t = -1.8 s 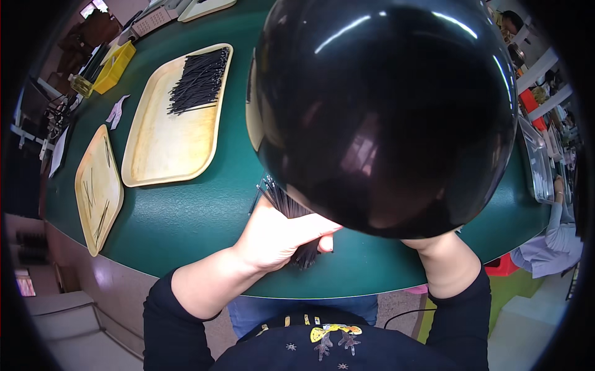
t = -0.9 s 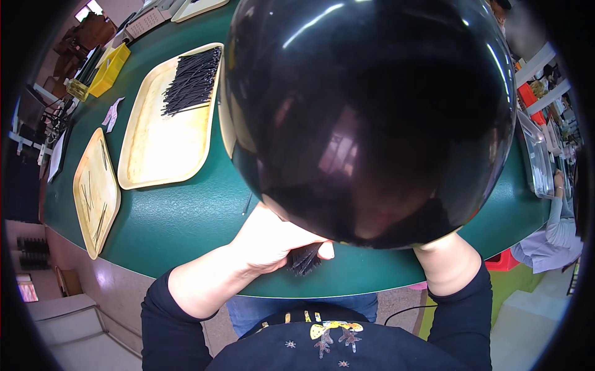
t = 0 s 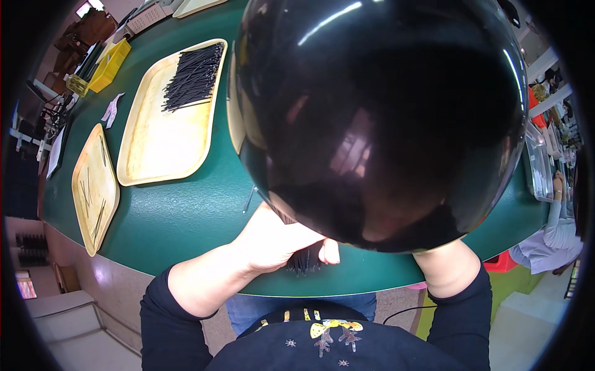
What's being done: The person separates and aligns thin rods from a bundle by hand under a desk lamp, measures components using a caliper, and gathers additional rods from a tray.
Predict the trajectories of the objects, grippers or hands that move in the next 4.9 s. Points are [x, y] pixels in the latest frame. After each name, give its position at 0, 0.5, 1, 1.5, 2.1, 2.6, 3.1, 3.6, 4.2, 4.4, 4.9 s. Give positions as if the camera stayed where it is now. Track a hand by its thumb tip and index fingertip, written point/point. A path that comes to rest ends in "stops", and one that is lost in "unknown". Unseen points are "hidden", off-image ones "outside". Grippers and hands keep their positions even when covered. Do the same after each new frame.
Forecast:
bundle of thin black rods: [297, 232] [285, 207] [279, 200] [297, 228] [292, 224] [296, 226] [296, 228] [296, 232] [295, 231] [296, 231] [299, 235]
left hand: [326, 232]/[332, 234] [324, 212]/[315, 227] [319, 203]/[315, 222] [338, 230]/[339, 236] [321, 226]/[323, 228] [323, 230]/[326, 221] [320, 231]/[326, 206] [319, 242]/[321, 225] [302, 233]/[285, 167] [304, 235]/[284, 165] [293, 238]/[293, 213]
right hand: [385, 188]/[354, 144] [348, 239]/[337, 228] [361, 234]/[337, 236] [345, 223]/[338, 181] [349, 226]/[341, 175] unknown

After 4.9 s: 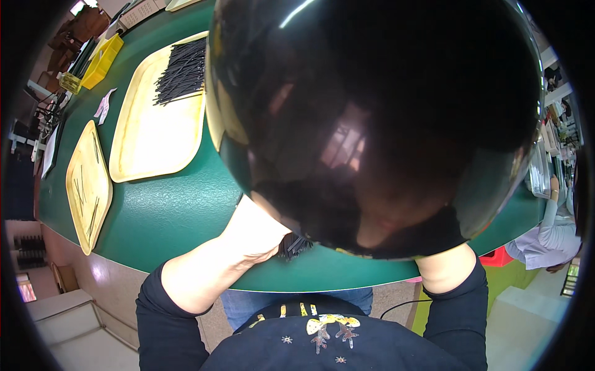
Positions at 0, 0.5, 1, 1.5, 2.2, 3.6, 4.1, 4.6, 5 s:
left hand: [285, 233]/[284, 207] [308, 228]/[314, 206] [278, 242]/[269, 232] [281, 236]/[254, 234] [282, 236]/[270, 228] [328, 239]/[324, 236] [284, 218]/[282, 171] [292, 218]/[284, 156] [295, 214]/[292, 187]
right hand: [357, 197]/[375, 139] [371, 222]/[342, 176] [370, 186]/[391, 136] [366, 205]/[368, 142] [372, 212]/[368, 155] [370, 244]/[352, 181] [365, 224]/[369, 143] [348, 218]/[372, 125] [354, 229]/[373, 129]

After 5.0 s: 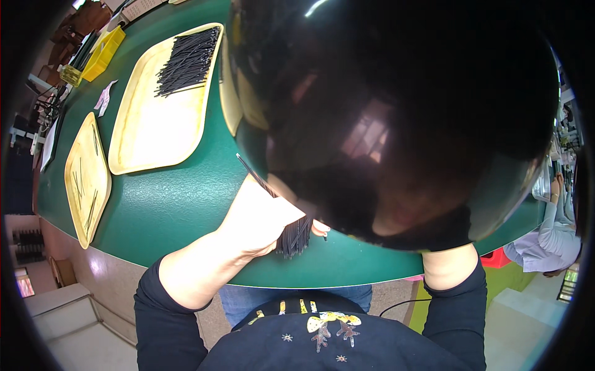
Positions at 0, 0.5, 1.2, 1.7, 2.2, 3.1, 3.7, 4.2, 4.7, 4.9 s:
left hand: [300, 208]/[298, 181] [296, 204]/[287, 155] [309, 209]/[292, 207] [329, 203]/[333, 198] [305, 212]/[308, 209] [300, 220]/[304, 182] [299, 206]/[301, 206] [307, 219]/[311, 218] [319, 219]/[325, 215] [322, 213]/[326, 212]
right hand: [360, 225]/[383, 125] [367, 229]/[385, 129] [365, 216]/[355, 145] [366, 211]/[355, 149] unknown

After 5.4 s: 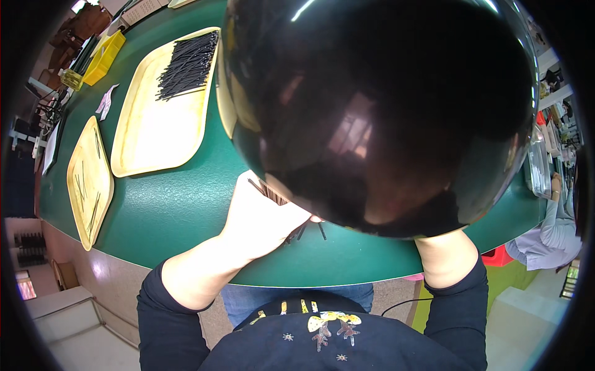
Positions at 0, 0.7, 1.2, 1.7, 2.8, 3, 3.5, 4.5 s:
bundle of thin black rods: [282, 204] [297, 223] [295, 222] [302, 224] [287, 206] [289, 207] [293, 226] [281, 245]
left hand: [310, 217]/[291, 227] [320, 216]/[324, 215] [326, 204]/[335, 200] [328, 214]/[336, 208] [311, 208]/[317, 216] [316, 210]/[319, 214] [319, 214]/[328, 217] [318, 243]/[318, 239]
right hand: [366, 207]/[388, 103] [341, 181]/[349, 136] [355, 203]/[349, 195] [353, 195]/[353, 177] [348, 197]/[361, 135] [352, 190]/[365, 130] [346, 208]/[341, 195] [381, 148]/[394, 128]

